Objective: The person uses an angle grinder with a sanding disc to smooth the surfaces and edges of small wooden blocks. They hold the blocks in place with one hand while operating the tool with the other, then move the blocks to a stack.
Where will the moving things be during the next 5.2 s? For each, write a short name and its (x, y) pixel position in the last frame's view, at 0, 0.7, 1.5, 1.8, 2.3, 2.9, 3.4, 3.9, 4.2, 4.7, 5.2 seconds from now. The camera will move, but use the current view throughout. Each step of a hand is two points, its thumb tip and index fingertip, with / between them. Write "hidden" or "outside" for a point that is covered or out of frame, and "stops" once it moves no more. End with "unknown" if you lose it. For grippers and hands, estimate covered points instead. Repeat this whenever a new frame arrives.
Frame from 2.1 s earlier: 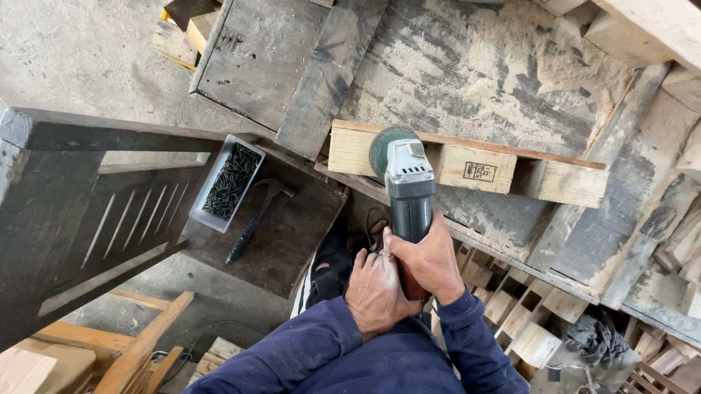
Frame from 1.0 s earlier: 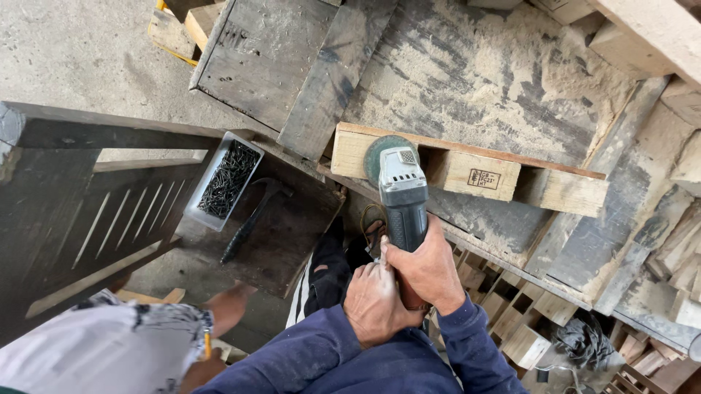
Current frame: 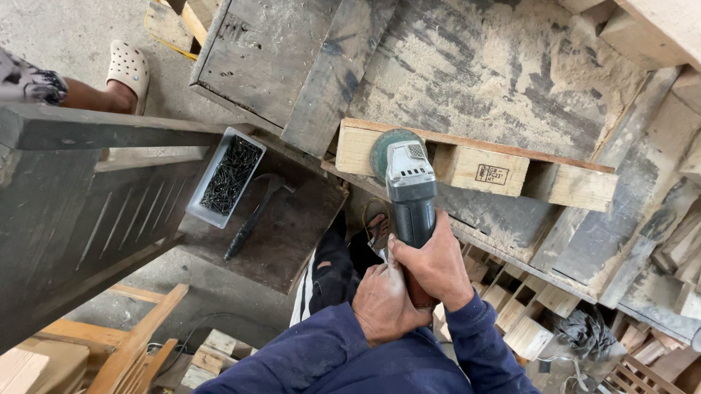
angle grinder with sanding disc: (412, 204) (393, 235) (433, 242) (451, 245) (413, 241) (419, 238) (405, 228) (408, 213) (402, 220) (394, 201) (406, 214)
left hand: (435, 305)/(407, 265) (424, 256)/(418, 243) (462, 264)/(454, 247) (478, 270)/(471, 259) (441, 262)/(434, 247) (448, 265)/(439, 246) (436, 241)/(429, 229) (438, 234)/(434, 227) (432, 236)/(428, 224) (425, 225)/(422, 219) (434, 230)/(432, 222)
right hand: (393, 242)/(422, 215) (387, 278)/(410, 238) (426, 297)/(451, 237) (438, 299)/(465, 241) (406, 294)/(427, 232) (417, 299)/(434, 236) (408, 282)/(415, 213) (418, 274)/(418, 212) (408, 274)/(412, 208) (394, 264)/(404, 202) (402, 267)/(412, 211)

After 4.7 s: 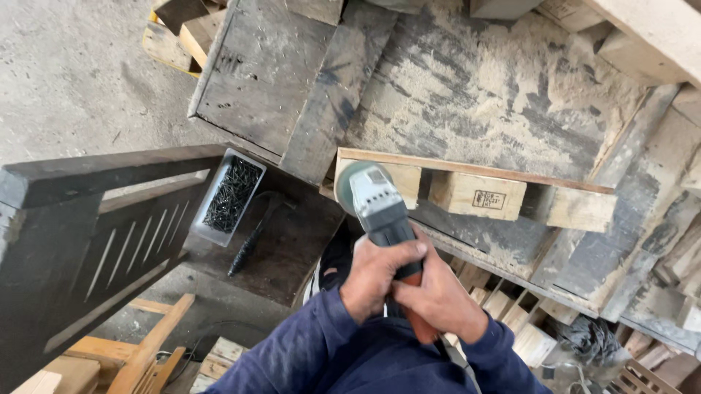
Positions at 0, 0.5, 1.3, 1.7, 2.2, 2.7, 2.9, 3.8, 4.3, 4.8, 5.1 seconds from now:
angle grinder with sanding disc: (389, 228) (403, 240) (419, 224) (433, 229) (429, 222) (427, 249) (409, 241) (422, 247) (423, 257) (412, 241) (400, 243)
left hand: (421, 252)/(419, 245) (431, 256)/(428, 247) (451, 248)/(448, 238) (462, 247)/(458, 238) (464, 251)/(462, 242) (461, 263)/(455, 248) (443, 260)/(437, 247) (452, 272)/(447, 258) (456, 268)/(450, 251) (446, 274)/(441, 262) (436, 272)/(430, 259)
right hand: (393, 293)/(400, 227) (401, 295)/(409, 236) (421, 284)/(429, 225) (432, 287)/(436, 232) (436, 288)/(431, 231) (437, 302)/(438, 234) (424, 300)/(426, 232) (424, 303)/(441, 240) (422, 306)/(433, 242) (421, 307)/(431, 247) (412, 309)/(414, 246)

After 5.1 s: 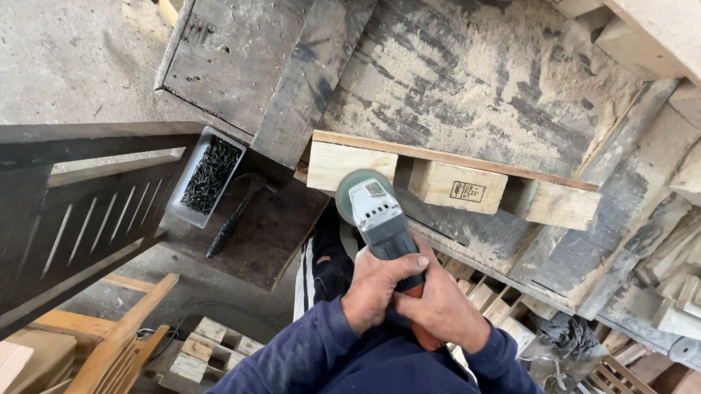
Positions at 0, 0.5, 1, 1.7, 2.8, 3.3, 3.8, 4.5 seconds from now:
angle grinder with sanding disc: (388, 236) (395, 258) (415, 230) (380, 253) (446, 251) (441, 256) (443, 258) (447, 251)
left hand: (423, 266)/(418, 253) (426, 267)/(422, 252) (444, 258)/(442, 247) (410, 273)/(406, 257) (472, 279)/(468, 267) (468, 286)/(464, 273) (474, 283)/(467, 269) (474, 277)/(469, 266)
right hand: (397, 303)/(402, 240) (396, 310)/(405, 242) (414, 290)/(426, 237) (384, 310)/(393, 241) (437, 306)/(451, 257) (433, 312)/(451, 258) (437, 309)/(455, 252) (438, 304)/(453, 252)

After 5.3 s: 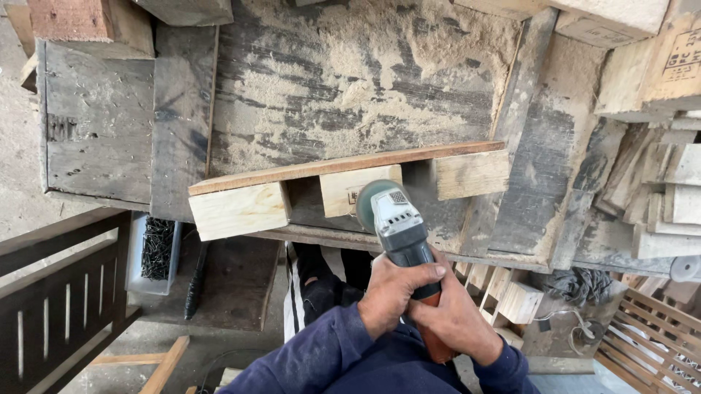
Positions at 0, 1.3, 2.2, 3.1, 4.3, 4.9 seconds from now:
angle grinder with sanding disc: (406, 244) (413, 238) (397, 253) (367, 261) (414, 250) (413, 255)
left hand: (438, 264)/(433, 251) (440, 263)/(438, 252) (428, 276)/(421, 261) (399, 280)/(391, 264) (445, 280)/(442, 268) (444, 283)/(439, 268)
right hand: (403, 300)/(420, 240) (413, 294)/(432, 240) (399, 313)/(413, 245) (379, 320)/(383, 251) (416, 313)/(429, 252) (413, 315)/(425, 253)

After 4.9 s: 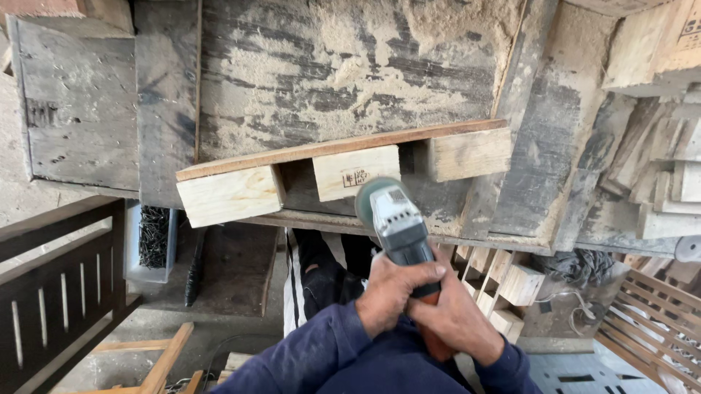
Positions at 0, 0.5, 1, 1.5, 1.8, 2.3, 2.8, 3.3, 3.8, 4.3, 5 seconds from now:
angle grinder with sanding disc: (406, 243) (405, 251) (390, 242) (387, 249) (387, 244) (393, 252) (388, 243) (400, 235) (388, 237) (404, 240) (401, 251)
left hand: (437, 272)/(433, 257) (436, 268)/(432, 253) (422, 269)/(418, 257) (419, 269)/(417, 257) (419, 267)/(417, 258) (424, 271)/(420, 256) (418, 267)/(414, 251) (429, 262)/(425, 246) (419, 259)/(416, 242) (431, 266)/(426, 250) (434, 277)/(427, 258)
right hand: (404, 305)/(419, 242) (402, 303)/(419, 240) (395, 306)/(400, 245) (388, 311)/(399, 245) (391, 307)/(398, 245) (392, 310)/(404, 241) (392, 302)/(406, 233) (396, 294)/(413, 224) (392, 296)/(409, 225) (399, 298)/(415, 227) (407, 314)/(420, 237)

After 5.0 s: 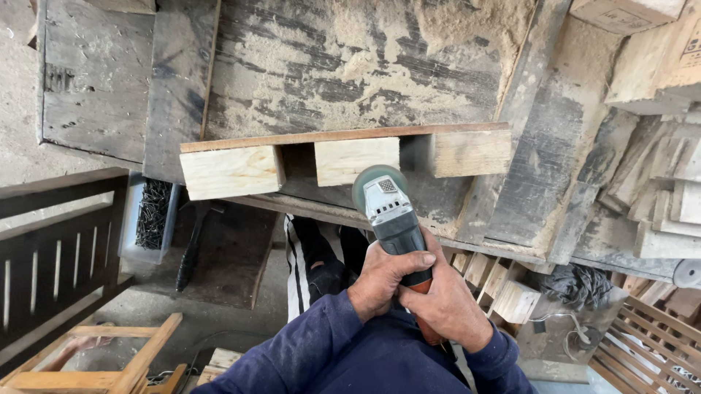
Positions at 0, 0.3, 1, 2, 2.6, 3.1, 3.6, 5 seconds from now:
angle grinder with sanding disc: (399, 233) (417, 221) (385, 234) (392, 250) (401, 230) (397, 221) (408, 213) (380, 215)
left hand: (429, 258)/(424, 242) (445, 245)/(443, 231) (416, 258)/(411, 245) (422, 268)/(417, 256) (433, 253)/(431, 247) (428, 242)/(424, 229) (439, 234)/(434, 224) (410, 231)/(406, 220)
right hand: (401, 294)/(418, 222) (416, 278)/(436, 214) (389, 298)/(399, 227) (391, 301)/(402, 239) (402, 284)/(416, 226) (404, 276)/(410, 216) (413, 271)/(414, 210) (390, 274)/(397, 199)

